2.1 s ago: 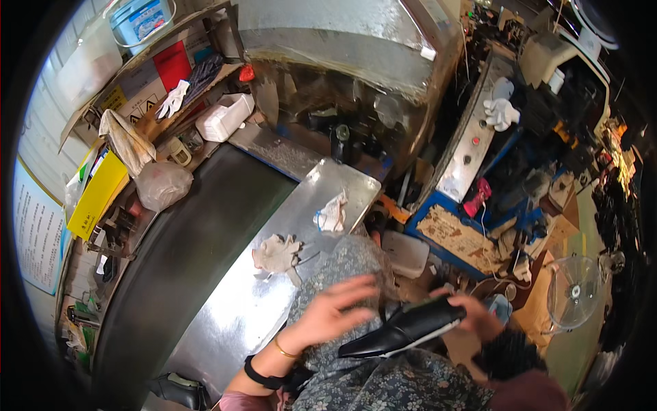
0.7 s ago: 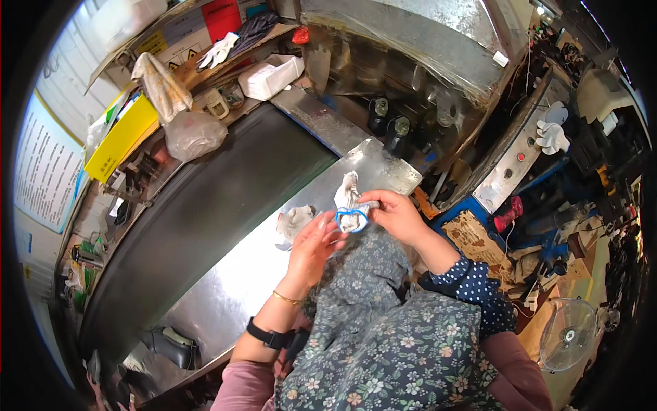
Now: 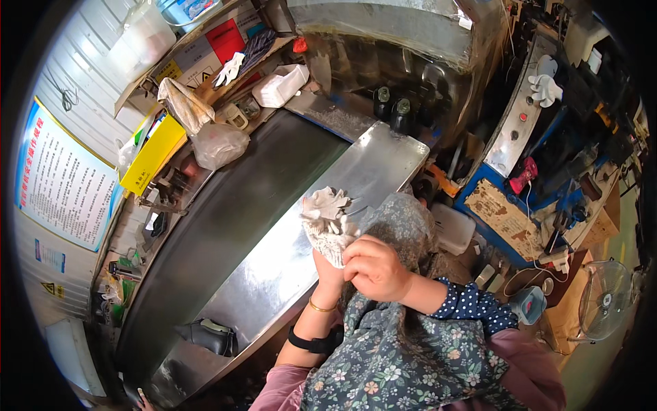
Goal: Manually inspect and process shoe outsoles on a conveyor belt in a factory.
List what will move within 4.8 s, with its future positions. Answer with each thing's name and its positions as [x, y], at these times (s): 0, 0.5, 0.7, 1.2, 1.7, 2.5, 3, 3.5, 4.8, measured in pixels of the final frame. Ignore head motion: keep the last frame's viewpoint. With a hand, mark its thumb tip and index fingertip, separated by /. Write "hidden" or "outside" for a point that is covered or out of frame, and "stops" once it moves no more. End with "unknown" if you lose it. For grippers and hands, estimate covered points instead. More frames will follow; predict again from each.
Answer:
white glove with blue cuff: [331, 232] [339, 260] [335, 247] [329, 249] [285, 266] [296, 246] [296, 259] [277, 234] [309, 255]
left hand: [353, 238]/[344, 224] [327, 237]/[335, 245] [337, 237]/[343, 245] [331, 237]/[346, 228] [281, 258]/[279, 244] [305, 245]/[302, 234] [339, 267]/[330, 260] [287, 219]/[297, 209] [283, 243]/[307, 218]
right hand: [353, 271]/[350, 270] [348, 303]/[342, 297] [366, 251]/[366, 243] [355, 226]/[357, 199] [316, 240]/[319, 230] [307, 260]/[304, 245] [318, 235]/[320, 232] [301, 250]/[304, 246] [331, 210]/[328, 204]

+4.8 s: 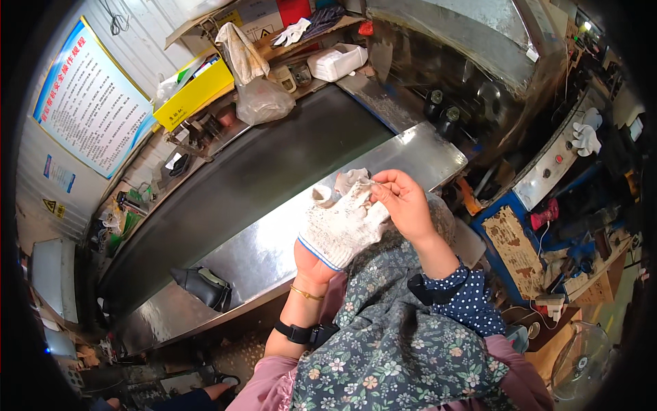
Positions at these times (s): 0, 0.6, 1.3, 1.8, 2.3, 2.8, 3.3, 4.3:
white glove with blue cuff: [342, 226] [342, 232] [361, 246] [370, 243] [373, 252] [380, 253] [356, 212] [330, 237]
left hand: [316, 209]/[347, 190] [321, 213]/[349, 195] [336, 221]/[365, 212] [341, 222]/[373, 213] [360, 225]/[392, 223] [367, 230]/[402, 221] [341, 214]/[357, 204] [362, 243]/[363, 235]
right hand: [372, 189]/[371, 183] [372, 220]/[375, 218] [379, 222]/[371, 226] [383, 225]/[384, 214] [382, 226]/[378, 222] [402, 216]/[397, 222] [348, 245]/[356, 230] [341, 236]/[341, 229]

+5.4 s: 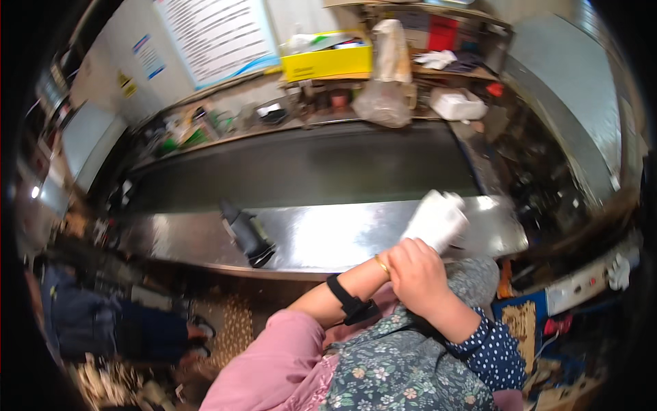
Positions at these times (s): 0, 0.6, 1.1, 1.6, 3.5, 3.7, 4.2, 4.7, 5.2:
white glove with blue cuff: [433, 223] [425, 213] [424, 229] [413, 232] hidden hidden hidden hidden hidden
grey work glove: [448, 223] [448, 223] [448, 223] [448, 223] [432, 217] [424, 210] [433, 223] [434, 231] [472, 250]
left hand: [452, 237]/[455, 219] [402, 175]/[439, 160] [445, 233]/[446, 224] [438, 238]/[434, 210] [366, 262]/[359, 249] [363, 256]/[356, 241] [431, 233]/[431, 232] [433, 261]/[430, 260] [468, 292]/[464, 293]
right hand: [395, 264]/[394, 258] [428, 247]/[435, 241] [419, 255]/[423, 245] [388, 274]/[387, 269] [429, 216]/[429, 210] [436, 205]/[434, 196] [437, 230]/[435, 217] [435, 246]/[428, 230] [470, 250]/[453, 238]

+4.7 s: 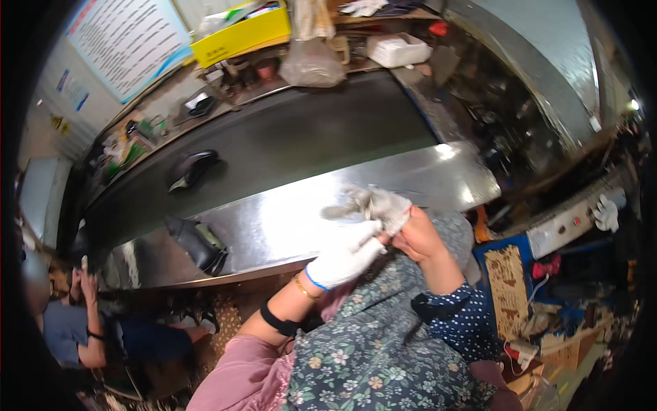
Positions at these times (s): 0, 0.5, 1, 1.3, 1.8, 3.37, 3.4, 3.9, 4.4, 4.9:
black leather shoe: [198, 245] [198, 245] [198, 245] [198, 245] [198, 245] [198, 245] [198, 245] [198, 245] [223, 233] [426, 237]
grey work glove: [376, 208] [435, 227] [439, 250] [471, 258] [484, 240] hidden hidden hidden hidden hidden
left hand: [384, 240]/[382, 238] [434, 272]/[429, 273] [439, 288]/[436, 286] [449, 303]/[443, 300] [455, 293]/[453, 290] [424, 245]/[429, 236] [430, 244]/[434, 235] [269, 234]/[260, 216] [223, 255]/[198, 236] [383, 306]/[375, 237]
right hand: [385, 219]/[373, 201] [427, 218]/[404, 206] [417, 177]/[392, 172] [442, 243]/[419, 229] [423, 213]/[443, 190] [387, 235]/[388, 211] [392, 237]/[394, 213] [436, 234]/[436, 223] [424, 228]/[425, 223] [470, 198]/[477, 172]

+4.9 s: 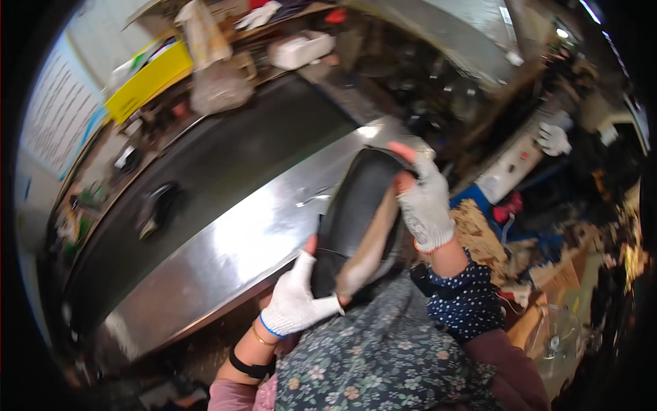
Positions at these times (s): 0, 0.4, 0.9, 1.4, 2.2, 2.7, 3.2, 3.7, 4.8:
black leather shoe: [361, 224] [439, 276] [397, 253] [395, 262] [368, 251] [373, 255] [378, 268] [384, 269] [424, 120]
left hand: [345, 302]/[315, 239] [439, 242]/[440, 224] [400, 215]/[395, 194] [396, 219]/[396, 199] [365, 244]/[360, 226] [392, 174]/[407, 194] [397, 206]/[400, 197] [423, 242]/[407, 202] [245, 209]/[238, 202]
right hand: [392, 173]/[393, 146] [453, 289]/[465, 252] [427, 253]/[421, 248] [415, 240]/[418, 240] [390, 261]/[407, 236] [435, 200]/[410, 199] [401, 203]/[391, 204] [428, 216]/[412, 202] [424, 139]/[434, 139]

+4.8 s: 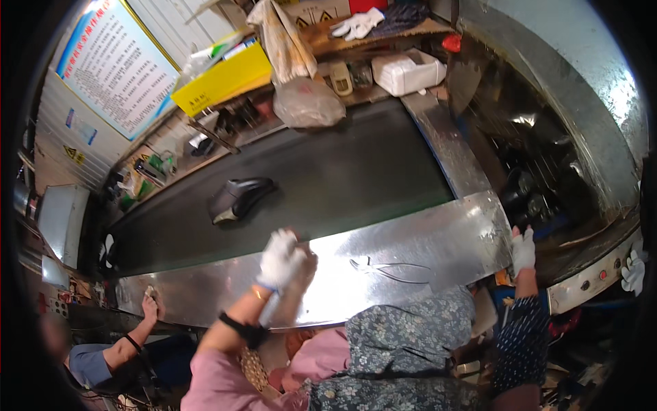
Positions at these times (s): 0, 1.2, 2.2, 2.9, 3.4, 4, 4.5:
black leather shoe: [240, 199] [386, 296] [420, 359] [414, 348] [407, 337] [411, 352] [404, 357]
left hand: [299, 252]/[293, 243] [328, 359]/[343, 317] [435, 341]/[450, 318] [429, 322]/[447, 303] [391, 350]/[390, 329] [474, 309]/[476, 327] [453, 330]/[461, 307]
right hand: [515, 227]/[526, 226] [444, 323]/[477, 285] [473, 357]/[443, 350] [431, 370]/[444, 351] [421, 367]/[446, 345] [488, 333]/[469, 314] [466, 321]/[454, 315]

